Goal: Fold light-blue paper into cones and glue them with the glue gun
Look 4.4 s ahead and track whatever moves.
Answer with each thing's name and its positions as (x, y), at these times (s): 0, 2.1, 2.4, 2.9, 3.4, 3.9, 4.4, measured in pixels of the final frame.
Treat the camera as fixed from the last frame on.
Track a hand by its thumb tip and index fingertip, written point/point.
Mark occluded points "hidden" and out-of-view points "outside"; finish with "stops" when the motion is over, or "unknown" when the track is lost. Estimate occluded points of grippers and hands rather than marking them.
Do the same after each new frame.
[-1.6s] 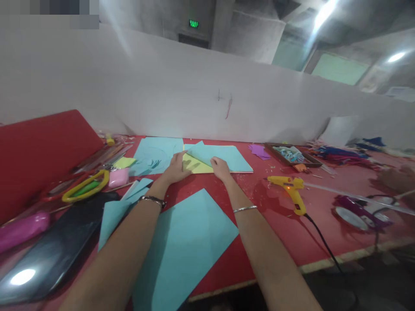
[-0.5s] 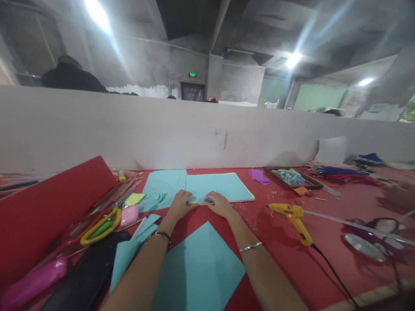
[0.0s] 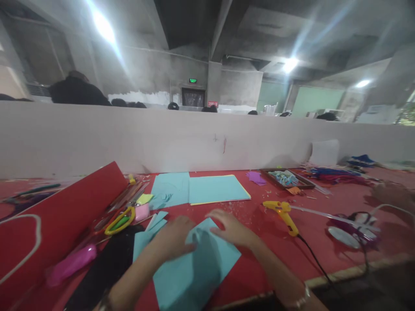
light-blue paper sheet: (198, 263) (199, 224) (201, 231) (198, 237) (188, 233) (187, 257) (189, 251)
right hand: (211, 231)/(204, 217) (226, 203)/(221, 207) (208, 212)/(203, 216) (202, 221)/(197, 227) (247, 206)/(243, 206) (216, 214)/(220, 205) (216, 217)/(220, 205)

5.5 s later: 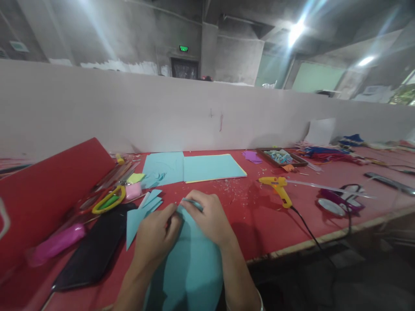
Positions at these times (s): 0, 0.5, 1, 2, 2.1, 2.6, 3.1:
light-blue paper sheet: (189, 263) (192, 243) (201, 186) (174, 224) (174, 225) (182, 228) (186, 228)
left hand: (175, 215)/(173, 224) (160, 214)/(161, 219) (172, 234)/(185, 214) (169, 226)/(178, 208) (174, 228)/(183, 207) (185, 228)/(180, 216) (188, 231)/(186, 214)
right hand: (183, 201)/(182, 210) (232, 178)/(230, 189) (260, 181)/(254, 186) (147, 273)/(169, 225) (150, 273)/(171, 227) (167, 259)/(179, 226) (179, 255)/(181, 231)

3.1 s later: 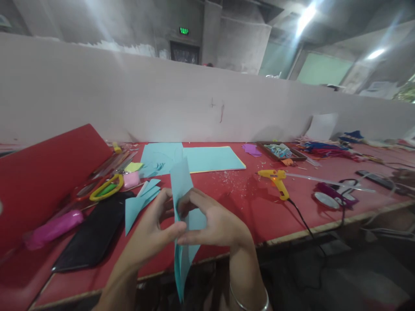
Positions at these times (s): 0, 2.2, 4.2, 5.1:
light-blue paper sheet: (185, 216) (212, 217) (198, 223) (199, 221)
left hand: (187, 219)/(184, 202) (159, 175)/(163, 169) unknown
right hand: (178, 241)/(180, 219) (235, 191)/(230, 188) (216, 180)/(227, 195) (217, 178)/(228, 191)

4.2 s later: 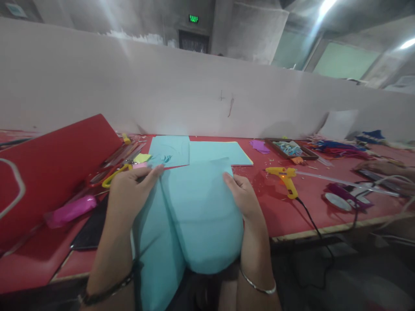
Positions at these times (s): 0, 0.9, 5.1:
light-blue paper sheet: (204, 214) (205, 213) (221, 175)
light-blue paper sheet: hidden (159, 245) (165, 176)
right hand: (224, 173)/(234, 189) (225, 172)/(236, 186) (237, 173)/(239, 167)

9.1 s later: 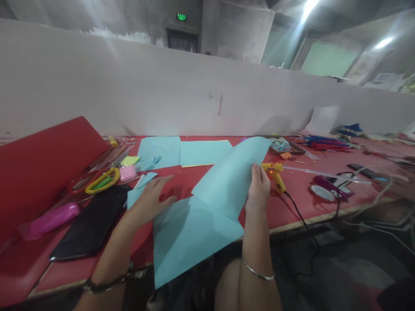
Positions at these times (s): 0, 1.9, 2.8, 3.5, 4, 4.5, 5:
light-blue paper sheet: hidden (185, 180) (176, 188) (189, 189) (185, 190) (185, 190) (187, 207)
left hand: (175, 195)/(174, 178) (170, 183)/(166, 182) (167, 175)/(168, 179) (180, 184)/(177, 191) (177, 180)/(180, 186) (174, 178)/(177, 195) (179, 184)/(173, 201)

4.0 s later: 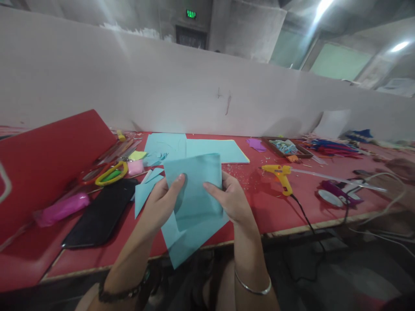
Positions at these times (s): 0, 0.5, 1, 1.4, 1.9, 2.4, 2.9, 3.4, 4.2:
light-blue paper sheet: (195, 186) (194, 186) (197, 203) (195, 209) (186, 218) (186, 212) (182, 213) (183, 209) (179, 202)
left hand: (188, 175)/(190, 182) (185, 174)/(186, 190) (189, 180)/(182, 196) (189, 181)/(178, 200) (183, 182)/(170, 201) (182, 181)/(168, 199) (179, 180)/(170, 200) (184, 185)/(179, 201) (175, 185)/(172, 194)
right hand: (203, 184)/(200, 175) (201, 185)/(199, 181) (217, 171)/(210, 175) (222, 170)/(227, 189) (223, 169)/(228, 190) (215, 172)/(219, 193) (210, 175)/(222, 195) (210, 177)/(220, 197) (199, 181)/(215, 204)

